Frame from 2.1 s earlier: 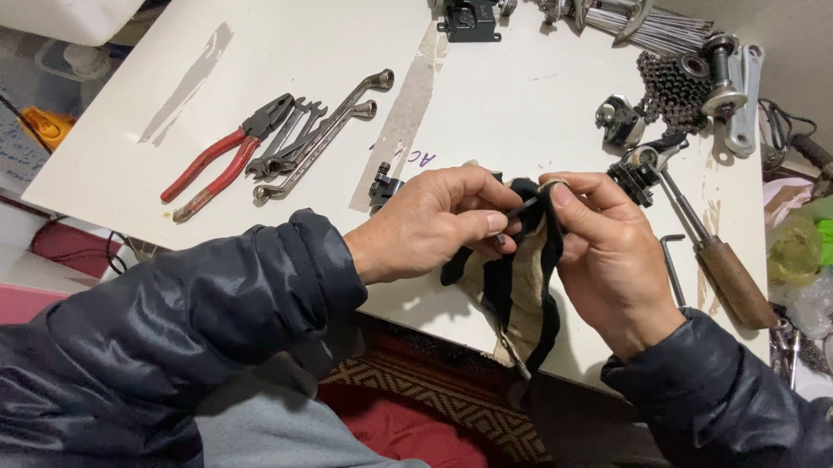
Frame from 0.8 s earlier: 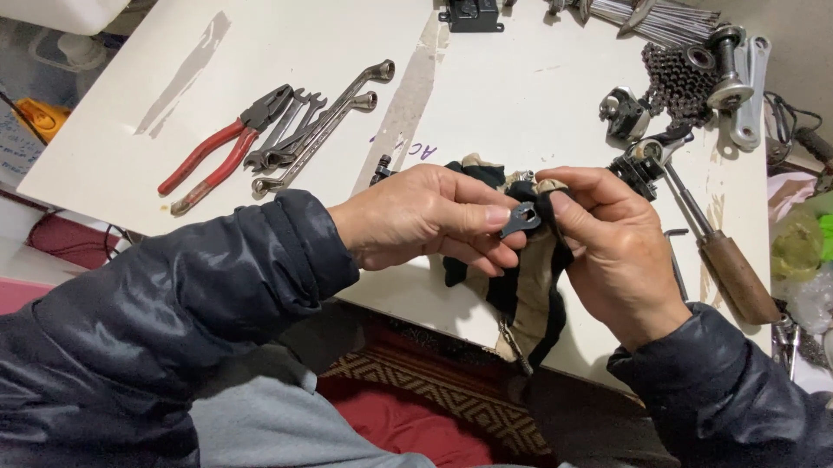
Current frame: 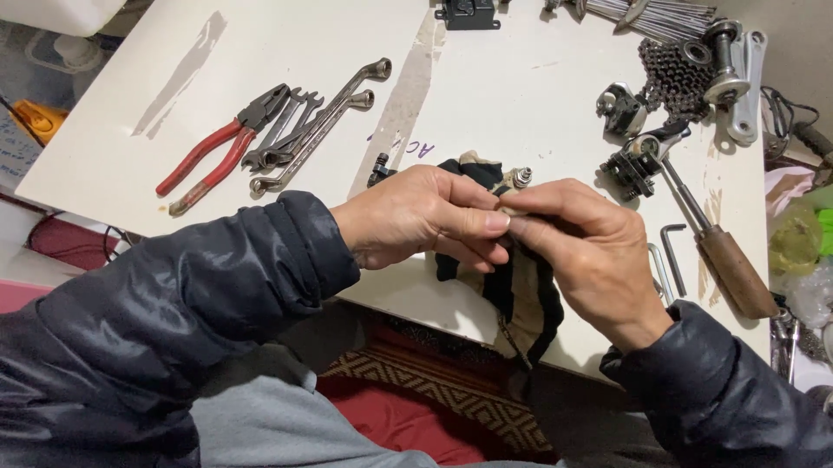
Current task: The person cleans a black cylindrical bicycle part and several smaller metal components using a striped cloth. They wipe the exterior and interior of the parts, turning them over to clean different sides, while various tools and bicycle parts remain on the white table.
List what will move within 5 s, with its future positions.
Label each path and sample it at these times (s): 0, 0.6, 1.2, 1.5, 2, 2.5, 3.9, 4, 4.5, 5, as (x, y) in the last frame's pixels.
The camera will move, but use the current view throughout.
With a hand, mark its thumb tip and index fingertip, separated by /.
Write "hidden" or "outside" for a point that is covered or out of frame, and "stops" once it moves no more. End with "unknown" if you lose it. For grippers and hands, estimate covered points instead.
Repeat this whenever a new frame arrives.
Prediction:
black and beige striped cloth: (518, 277) (522, 266) (515, 269) (516, 261) (515, 272) (515, 259) (507, 266) (507, 265) (475, 250) (467, 237)
small black lever arm with hole: (515, 216) (512, 217) (506, 218) (508, 217) (504, 209) (499, 200) (502, 211) (501, 211) (473, 208) (411, 233)
left hand: (507, 225)/(513, 230) (503, 212)/(512, 225) (498, 199)/(504, 221) (497, 198)/(500, 220) (501, 218)/(488, 227) (494, 228)/(494, 191) (497, 229)/(499, 204) (496, 229)/(497, 205) (459, 219)/(464, 190) (401, 248)/(398, 225)
right hand: (512, 224)/(507, 203) (542, 198)/(535, 176) (533, 204)/(514, 187) (551, 190)/(542, 174) (509, 234)/(510, 208) (549, 196)/(553, 177) (533, 215)/(540, 193) (531, 218)/(537, 194) (489, 265)/(485, 236) (475, 284)/(471, 244)

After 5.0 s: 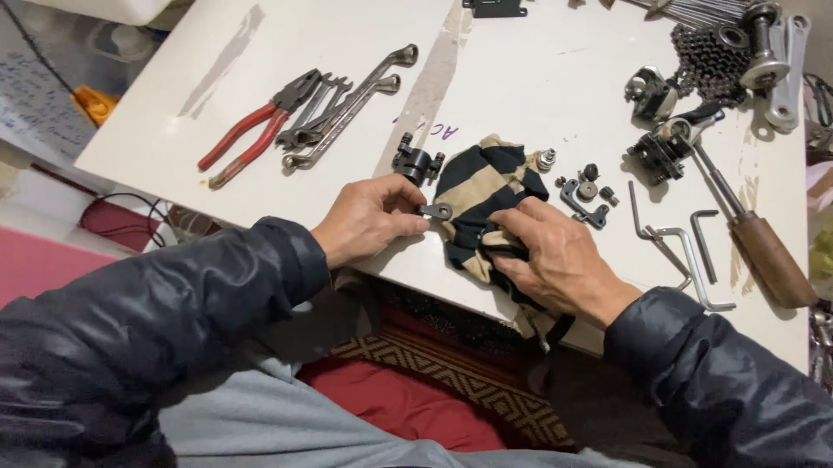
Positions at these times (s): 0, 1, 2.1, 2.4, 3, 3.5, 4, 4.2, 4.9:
small black lever arm with hole: (436, 211) (429, 216) (435, 199) (437, 204) (433, 209) (434, 210) (365, 186) (361, 175) (369, 181)
left hand: (425, 224)/(423, 203) (418, 231)/(416, 214) (427, 214)/(421, 197) (429, 217)/(424, 202) (429, 225)/(420, 209) (428, 223)/(419, 209) (365, 200)/(353, 189) (362, 189)/(348, 180) (378, 193)/(357, 181)
right hand: (496, 260)/(493, 221) (498, 257)/(493, 217) (499, 257)/(502, 215) (501, 256)/(501, 216) (495, 260)/(496, 219) (499, 261)/(496, 222) (518, 253)/(498, 217) (519, 251)/(495, 212) (594, 220)/(601, 206)

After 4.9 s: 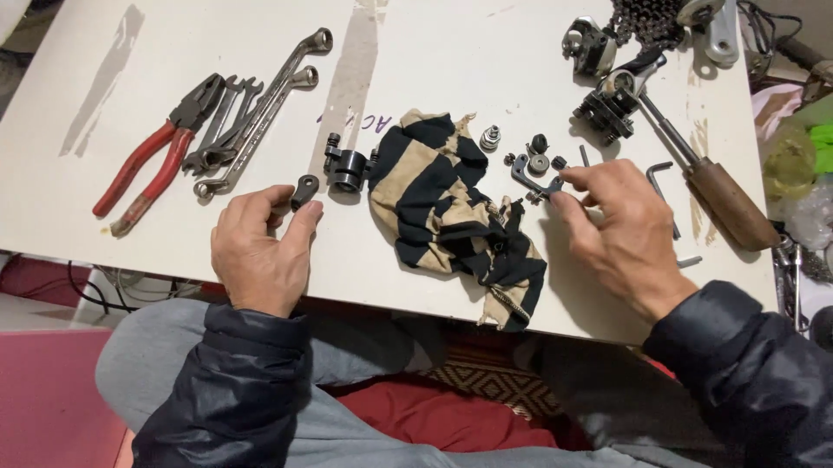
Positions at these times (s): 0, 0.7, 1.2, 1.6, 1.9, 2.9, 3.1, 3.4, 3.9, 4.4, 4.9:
black and beige striped cloth: (445, 211) (464, 217) (476, 255) (476, 255) (476, 255) (485, 228) (476, 222) (483, 223) (486, 225) (491, 229) (493, 230)
black curved mounting bracket: (531, 182) (549, 187) (592, 176) (562, 210) (518, 215) (454, 207) (444, 208) (451, 210) (462, 211) (456, 235) (464, 243)
left hand: (317, 203)/(290, 194) (480, 260)/(468, 221) outside (536, 195)/(530, 161) (497, 193)/(502, 191) (432, 193)/(439, 194) (445, 202)/(452, 199) (463, 213)/(468, 203) (470, 217)/(477, 202) (470, 236)/(477, 228) (479, 241)/(482, 234)
right hand: (561, 192)/(566, 176) (564, 200)/(583, 179) (617, 189)/(636, 160) (573, 208)/(589, 179) (533, 222)/(544, 182) (537, 198)/(527, 195) (498, 226)/(487, 218) (495, 228)/(476, 205) (511, 233)/(500, 229) (509, 218)/(501, 235) (520, 195)/(523, 225)

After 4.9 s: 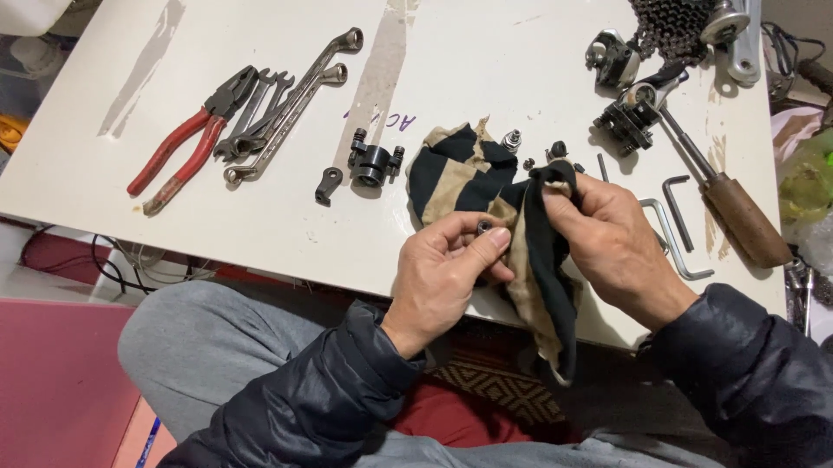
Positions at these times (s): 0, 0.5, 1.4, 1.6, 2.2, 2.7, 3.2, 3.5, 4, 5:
black and beige striped cloth: (518, 221) (499, 212) (500, 209) (504, 200) (500, 237) (497, 235) (501, 236) (501, 233) (504, 244) (497, 245)
black curved mounting bracket: (488, 233) (536, 261) (520, 269) (495, 241) (474, 218) (471, 218) (475, 228) (466, 226) (466, 224) (462, 220)
left hand: (502, 234)/(504, 227) (510, 259)/(520, 251) (494, 266)/(501, 259) (475, 243)/(488, 229) (471, 218)/(475, 208) (468, 218)/(471, 207) (477, 228)/(481, 218) (478, 232)/(479, 222) (476, 232)/(479, 220) (472, 227)/(469, 205)
right hand: (543, 192)/(545, 221) (518, 215)/(538, 229) (565, 186)/(541, 189) (573, 174)/(526, 162) (527, 213)/(509, 202) (519, 217)/(507, 200) (521, 226)/(511, 211) (531, 224)/(524, 220) (526, 228)/(494, 221) (520, 228)/(505, 221)

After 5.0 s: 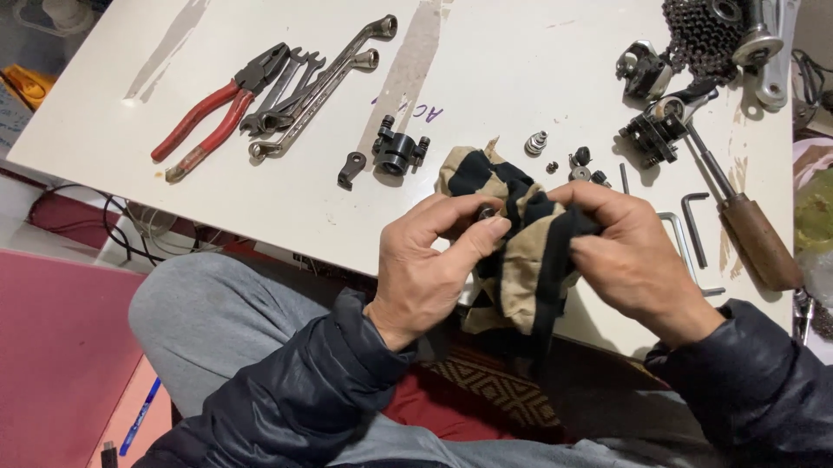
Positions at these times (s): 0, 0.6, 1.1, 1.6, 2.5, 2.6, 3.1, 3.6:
black curved mounting bracket: (491, 217) (504, 220) (509, 239) (495, 225) (512, 225) (510, 226) (514, 230) (525, 226)
left hand: (500, 225)/(498, 202) (489, 216)/(490, 195) (485, 215)/(498, 204) (468, 205)/(479, 203) (489, 228)/(499, 229) (495, 230)/(503, 231) stops
right hand: (544, 230)/(529, 222) (539, 226)/(532, 218) (538, 243)/(501, 211) (546, 251)/(527, 212) (539, 245)/(536, 177) (532, 236)/(522, 186) (536, 245)/(526, 189) (557, 231)/(537, 188)

